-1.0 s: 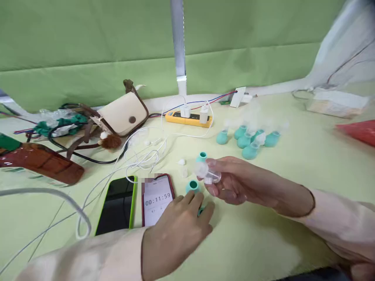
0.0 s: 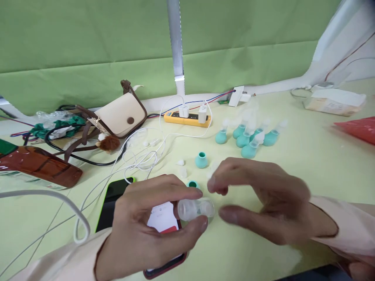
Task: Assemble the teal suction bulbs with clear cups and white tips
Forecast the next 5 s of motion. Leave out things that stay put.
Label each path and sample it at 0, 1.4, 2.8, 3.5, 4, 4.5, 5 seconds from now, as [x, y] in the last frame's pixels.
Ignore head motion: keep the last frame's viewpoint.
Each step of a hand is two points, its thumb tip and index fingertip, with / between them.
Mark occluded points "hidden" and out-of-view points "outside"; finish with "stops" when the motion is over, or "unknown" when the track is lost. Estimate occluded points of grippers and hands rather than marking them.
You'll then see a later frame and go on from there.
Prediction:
teal suction bulb: [249, 151] [249, 151] [249, 151] [249, 151] [249, 151] [249, 151] [191, 229]
clear plastic cup: [195, 209] [197, 219] [176, 172] [175, 167] [175, 166] [174, 166] [172, 167]
clear plastic cup: [255, 143] [255, 143] [255, 143] [255, 143] [255, 143] [256, 144] [213, 225]
white nozzle tip: [260, 137] [260, 137] [260, 137] [260, 137] [260, 137] [263, 138] [233, 226]
small white valve cap: hidden [208, 214] [211, 176] [224, 175] [234, 175] stops
left hand: [197, 216]/[206, 200] [197, 223]/[208, 209] [178, 175]/[179, 171] [171, 173]/[170, 175] [176, 167]/[175, 164] [173, 157]/[173, 151] [218, 250]/[224, 212]
right hand: [223, 215]/[214, 194] [232, 224]/[230, 239] [223, 177]/[232, 186] [230, 167]/[238, 172] [253, 131]/[254, 123] [260, 139]/[262, 135] [242, 250]/[253, 250]

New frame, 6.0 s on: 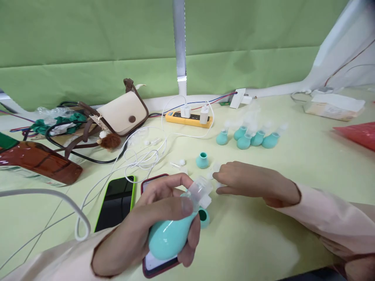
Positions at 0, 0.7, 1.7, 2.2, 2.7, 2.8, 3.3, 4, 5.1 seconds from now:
teal suction bulb: [171, 233] [199, 245] hidden hidden hidden [206, 233] [193, 216] [178, 197] [208, 232]
clear plastic cup: [199, 192] [209, 196] hidden hidden hidden [209, 205] [187, 178] [181, 163] [232, 219]
white nozzle tip: [227, 205] [212, 190] stops
small white valve cap: [206, 201] [219, 205] [221, 209] [227, 219] [223, 211] [223, 211] [223, 195] [207, 174] hidden
left hand: [195, 204]/[198, 202] [209, 210]/[215, 214] unknown
right hand: [222, 185]/[227, 185] [233, 209]/[221, 218] [229, 209]/[227, 216] [230, 217]/[232, 223] [228, 217]/[231, 223] [228, 213]/[228, 213] [228, 202]/[225, 207] [213, 171]/[220, 187] [217, 223]/[241, 232]

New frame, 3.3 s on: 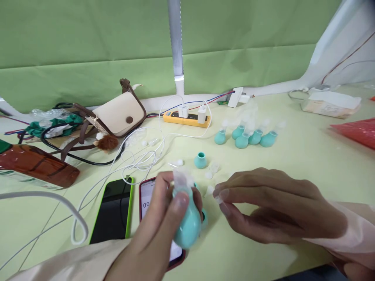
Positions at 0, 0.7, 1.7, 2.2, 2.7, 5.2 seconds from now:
teal suction bulb: [186, 221] [169, 202] [204, 235] [158, 177] [170, 153] [199, 156]
clear plastic cup: [182, 180] [176, 165] [228, 221] [261, 194] [234, 205] hidden
small white valve cap: [219, 197] [205, 175] hidden hidden hidden hidden
left hand: [189, 190]/[191, 190] [182, 176]/[191, 180] [230, 255]/[218, 251] [185, 180]/[186, 170] [175, 149]/[174, 144] unknown
right hand: [223, 204]/[220, 210] [210, 171]/[218, 187] [212, 225]/[238, 234] [242, 210]/[277, 205] [238, 208]/[231, 208] [262, 222]/[301, 245]

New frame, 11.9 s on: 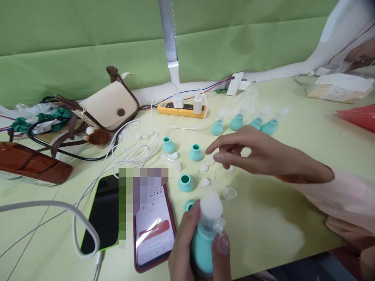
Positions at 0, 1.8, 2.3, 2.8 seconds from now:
clear plastic cup: hidden [240, 219] [249, 229] [212, 165]
right hand: [220, 163]/[215, 168] [223, 245]/[268, 244] [225, 233]/[273, 241] [211, 169]/[226, 167]

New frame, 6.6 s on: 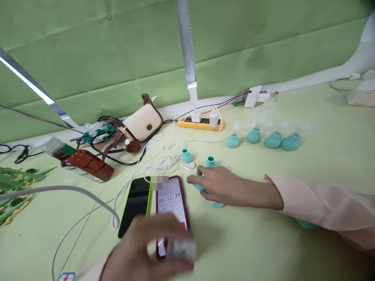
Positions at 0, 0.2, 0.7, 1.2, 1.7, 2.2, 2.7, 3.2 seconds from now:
teal suction bulb: [199, 184] [211, 168] [234, 155] [235, 155] [235, 155] [235, 155] [235, 155] hidden
teal suction bulb with clear cup: [233, 140] [233, 140] [233, 140] [233, 140] [214, 166] [218, 212] [188, 192] [206, 182]
clear plastic cup: [180, 250] [185, 164] [198, 160] hidden hidden hidden hidden hidden
white nozzle tip: [236, 127] [236, 127] [236, 127] [236, 127] [259, 176] [242, 199] [245, 158] hidden
left hand: [190, 232]/[188, 218] [187, 171]/[188, 165] [198, 169]/[199, 161] [193, 152]/[196, 147] [227, 189]/[213, 149] [237, 212]/[226, 216] [200, 175]/[213, 187] [205, 172]/[206, 166]
right hand: [204, 187]/[190, 181] [215, 176]/[209, 164] [237, 158]/[234, 153] [233, 132]/[232, 118] [231, 169]/[251, 169] [227, 201]/[259, 206] [229, 164]/[260, 164] [224, 194]/[217, 168]

